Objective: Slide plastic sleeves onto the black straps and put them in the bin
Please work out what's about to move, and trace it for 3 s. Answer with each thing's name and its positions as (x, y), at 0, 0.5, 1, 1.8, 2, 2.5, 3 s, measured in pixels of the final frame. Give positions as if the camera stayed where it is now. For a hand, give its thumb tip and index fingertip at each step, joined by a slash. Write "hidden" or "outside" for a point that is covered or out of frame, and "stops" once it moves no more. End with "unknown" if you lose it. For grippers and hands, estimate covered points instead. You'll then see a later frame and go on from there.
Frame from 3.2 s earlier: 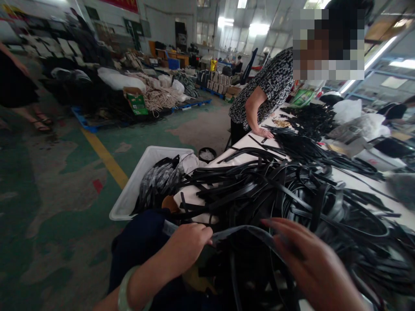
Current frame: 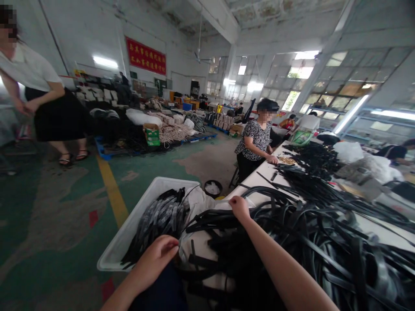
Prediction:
clear plastic sleeve: (201, 212) (202, 243) outside (233, 298) (237, 309) outside outside

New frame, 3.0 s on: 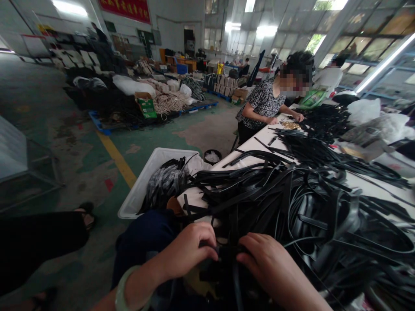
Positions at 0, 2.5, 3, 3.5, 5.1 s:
clear plastic sleeve: (211, 255) (220, 256) (218, 255) (218, 246) (249, 237)
black strap: (228, 251) (260, 254) (258, 254) (253, 229) (260, 243)
left hand: (221, 257)/(217, 258) (226, 261)/(220, 262) (224, 257)/(217, 259) (229, 241)/(219, 244) (216, 247)/(214, 254)

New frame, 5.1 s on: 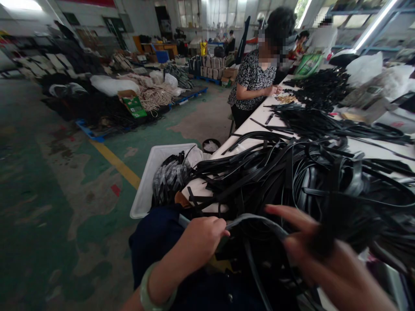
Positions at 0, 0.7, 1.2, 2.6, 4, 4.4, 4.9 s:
clear plastic sleeve: (254, 218) (289, 247) (303, 240) (164, 173) hidden hidden hidden
black strap: (266, 222) (285, 246) (303, 242) (164, 174) hidden hidden hidden
clear plastic sleeve: hidden hidden hidden hidden (270, 203) (254, 226) (230, 222)
clear plastic sleeve: hidden hidden hidden hidden (267, 174) (273, 184) (230, 137)
left hand: (224, 232)/(223, 238) (235, 256)/(232, 235) (219, 255)/(225, 230) unknown
right hand: (266, 244)/(255, 218) (253, 249)/(249, 257) (248, 248)/(230, 226) (209, 140)/(213, 138) (277, 233)/(274, 236) (284, 232)/(279, 225) (239, 235)/(229, 243)

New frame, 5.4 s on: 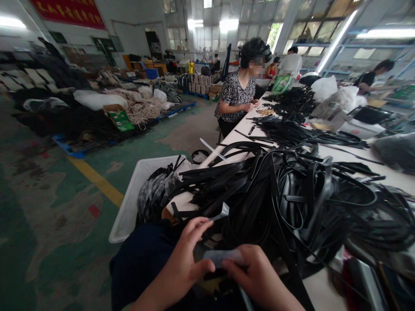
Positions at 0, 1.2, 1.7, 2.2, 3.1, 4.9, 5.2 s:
clear plastic sleeve: (220, 257) (215, 261) (220, 262) (224, 257) (226, 258) (291, 255) (262, 231)
black strap: hidden (264, 205) (253, 202) (256, 201) (302, 230) (303, 254) (271, 230)
left hand: (218, 269)/(215, 229) (214, 261)/(216, 269) (220, 261)/(220, 263) (222, 260)/(219, 256) (226, 261)/(223, 259) (214, 287)/(212, 287) (201, 254)/(204, 264)
right hand: (224, 260)/(232, 274) (231, 242)/(234, 247) (233, 234)/(225, 230) (240, 225)/(230, 218) (267, 227)/(248, 215) unknown

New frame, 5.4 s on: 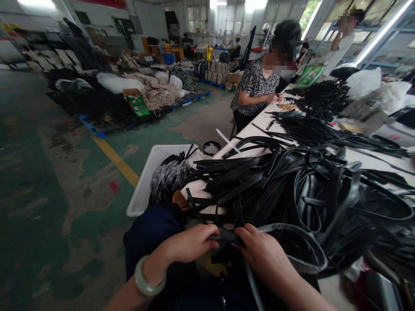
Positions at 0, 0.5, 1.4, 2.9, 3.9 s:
clear plastic sleeve: (311, 242) (302, 228) (182, 191) hidden hidden
black strap: (311, 244) (304, 229) (188, 188) hidden hidden
clear plastic sleeve: (228, 142) (228, 142) (228, 142) (220, 246) (211, 231)
left hand: (216, 249)/(218, 248) (216, 232)/(220, 242) (111, 220)/(112, 232) (226, 230)/(235, 219) (215, 199)/(210, 199)
right hand: (247, 245)/(237, 238) (230, 245)/(222, 236) (232, 157)/(220, 165) (228, 230)/(221, 251) (229, 274)/(230, 260)

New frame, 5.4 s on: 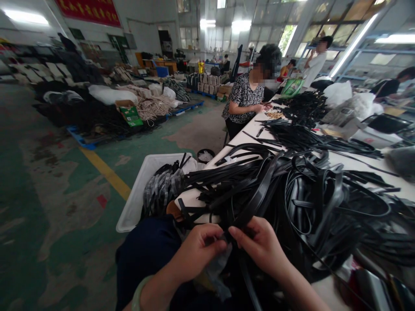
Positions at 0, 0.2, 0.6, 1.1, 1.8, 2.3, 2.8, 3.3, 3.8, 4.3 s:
clear plastic sleeve: (217, 268) (220, 265) (223, 263) (225, 263) (221, 269) (221, 268) (196, 240) (209, 249) (228, 257) (250, 265)
black strap: (258, 195) (258, 196) (257, 197) (254, 191) (261, 193) (274, 210) (299, 237) (322, 234) (327, 244) (330, 247)
left hand: (231, 245)/(226, 252) (231, 243)/(228, 250) (234, 246)/(229, 246) (234, 237)/(227, 251) (233, 249)/(226, 259) (236, 253)/(233, 247) (238, 254)/(239, 235) (242, 249)/(240, 246) (251, 243)/(250, 247) (262, 252)/(260, 253)
right hand: (231, 230)/(239, 240) (230, 229)/(238, 242) (231, 234)/(232, 243) (241, 214)/(227, 215) (251, 220)/(240, 223) (276, 207)/(273, 218) (273, 226)/(259, 224) (289, 219)/(275, 215) (292, 228)/(285, 218) (285, 247)/(275, 237)

